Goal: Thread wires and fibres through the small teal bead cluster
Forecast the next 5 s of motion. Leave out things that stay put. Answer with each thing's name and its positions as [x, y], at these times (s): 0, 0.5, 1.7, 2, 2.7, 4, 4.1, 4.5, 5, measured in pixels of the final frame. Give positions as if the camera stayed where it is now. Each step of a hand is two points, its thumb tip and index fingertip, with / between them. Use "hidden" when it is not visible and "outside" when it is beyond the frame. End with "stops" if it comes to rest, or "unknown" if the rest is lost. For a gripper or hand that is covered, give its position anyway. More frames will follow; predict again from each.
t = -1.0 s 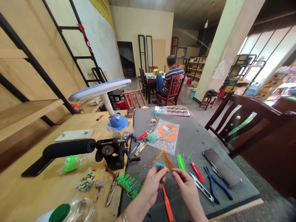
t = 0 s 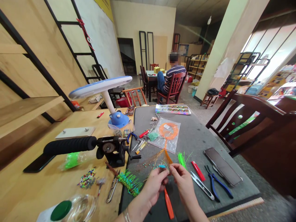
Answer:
small teal bead cluster: [162, 167] [162, 166] [164, 172] [165, 173] [159, 167] [157, 164] stops
thin orange fibre strand: hidden hidden hidden hidden [176, 165] [163, 171] stops
left hand: [172, 170]/[169, 172] [171, 168]/[169, 171] [174, 177]/[170, 180] [174, 178]/[171, 181] [168, 170]/[167, 172] [165, 166]/[165, 171] stops
right hand: [170, 166]/[169, 167] [169, 166]/[169, 166] [177, 159]/[176, 162] [178, 159]/[178, 161] [177, 160]/[178, 165] [163, 170]/[164, 177] stops

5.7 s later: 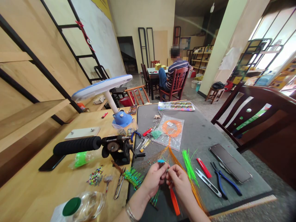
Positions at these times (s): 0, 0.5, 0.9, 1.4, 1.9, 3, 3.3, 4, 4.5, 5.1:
right hand: [168, 167]/[169, 175] [167, 167]/[169, 174] [167, 167]/[169, 174] [167, 167]/[169, 174] [167, 167]/[169, 174] [165, 170]/[167, 174] [165, 168]/[167, 174] [165, 172]/[166, 176] [166, 171]/[169, 176] [169, 169]/[170, 170]

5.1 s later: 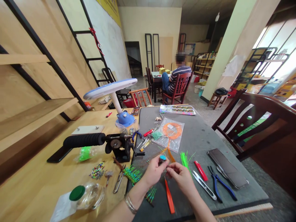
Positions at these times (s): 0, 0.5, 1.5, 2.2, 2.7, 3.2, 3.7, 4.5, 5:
small teal bead cluster: [163, 158] [165, 155] [168, 153] [174, 165] [170, 160] [178, 172] [179, 175] [177, 173] [177, 173]
thin orange fibre strand: [167, 167] [169, 164] [170, 161] [175, 158] [178, 163] [184, 175] [187, 180] [185, 179] [184, 178]
left hand: [169, 161]/[168, 163] [171, 158]/[169, 161] [172, 156]/[172, 158] [173, 169]/[177, 171] [176, 164]/[178, 164] [183, 175]/[183, 178] [184, 181]/[182, 185] [183, 178]/[181, 182] [182, 178]/[180, 182]
right hand: [167, 168]/[167, 170] [169, 167]/[168, 165] [170, 162]/[170, 163] [179, 148]/[174, 151] [183, 158]/[178, 157] [187, 175]/[185, 167] [192, 177]/[190, 178] [190, 180]/[186, 173] [189, 180]/[184, 173]

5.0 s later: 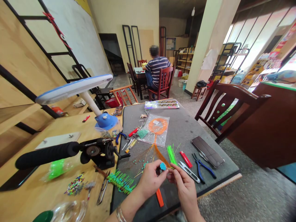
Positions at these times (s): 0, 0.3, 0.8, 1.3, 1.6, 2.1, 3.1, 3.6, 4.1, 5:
small teal bead cluster: [163, 166] [162, 166] [162, 165] [158, 159] [158, 159] [160, 161] [161, 161] [158, 158] [158, 160] [149, 158]
red lighter: [186, 159] [186, 159] [186, 159] [183, 153] [177, 165] [172, 167] [173, 167] [184, 157] [188, 160] [188, 160]
thin orange fibre strand: [170, 170] [169, 169] [168, 168] [163, 161] [164, 161] [166, 163] [167, 163] [165, 162] [165, 162] [160, 163]
left hand: [168, 170]/[166, 174] [167, 169]/[166, 173] [166, 168]/[164, 172] [162, 162]/[160, 166] [162, 161]/[161, 165] [164, 164]/[161, 169] [164, 165]/[161, 170] [164, 162]/[163, 165] [166, 164]/[165, 166] [156, 161]/[157, 166]
right hand: [174, 171]/[170, 165] [173, 170]/[169, 164] [173, 168]/[170, 161] [185, 154]/[184, 157] [176, 155]/[173, 164] [170, 156]/[170, 170] [171, 155]/[170, 170] [179, 155]/[180, 154] [166, 159]/[165, 161] [161, 156]/[163, 161]

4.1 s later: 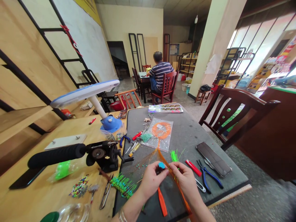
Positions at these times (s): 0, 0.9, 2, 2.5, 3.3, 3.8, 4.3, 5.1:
small teal bead cluster: [162, 165] [152, 163] [156, 167] [158, 170] [155, 167] [149, 159] [136, 148] [143, 153]
thin orange fibre strand: [169, 168] [164, 169] [161, 170] [161, 168] [162, 168] [155, 171] [151, 168] [153, 165]
left hand: [169, 171]/[168, 173] [159, 167]/[160, 172] [160, 167]/[158, 176] [160, 171]/[159, 179] [162, 169]/[162, 171] [154, 158]/[157, 160] [143, 144]/[145, 148] [153, 154]/[152, 157]
right hand: [170, 165]/[168, 167] [164, 161]/[166, 167] [159, 167]/[162, 174] [160, 166]/[162, 170] [163, 165]/[165, 168] [155, 173]/[159, 178] [157, 173]/[159, 179] [154, 168]/[154, 173]

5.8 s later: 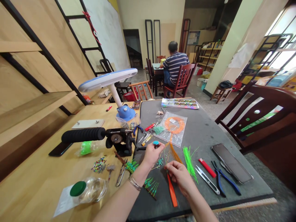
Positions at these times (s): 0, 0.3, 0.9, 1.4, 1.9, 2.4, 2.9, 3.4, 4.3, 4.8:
small teal bead cluster: [156, 143] [159, 150] [159, 155] [162, 156] [157, 155] [158, 155] [158, 156] [157, 155] [161, 159] [163, 161]
thin orange fibre strand: [166, 158] [166, 158] [166, 166] [168, 167] [166, 164] [166, 163] [167, 162] [167, 159] [172, 165] [171, 168]
left hand: [165, 144]/[164, 149] [169, 153]/[168, 157] [160, 157]/[163, 158] [160, 158]/[162, 160] [166, 159]/[164, 162] [167, 160]/[165, 162] [168, 162]/[166, 163] [167, 159]/[167, 161] [170, 164]/[169, 166] [170, 166]/[170, 167]
right hand: [166, 164]/[167, 169] [168, 161]/[166, 158] [170, 165]/[172, 171] [170, 165]/[172, 171] [167, 165]/[168, 170] [166, 165]/[167, 169] [166, 163]/[167, 168] [169, 161]/[167, 160] [173, 164]/[176, 168] [173, 170]/[174, 173]

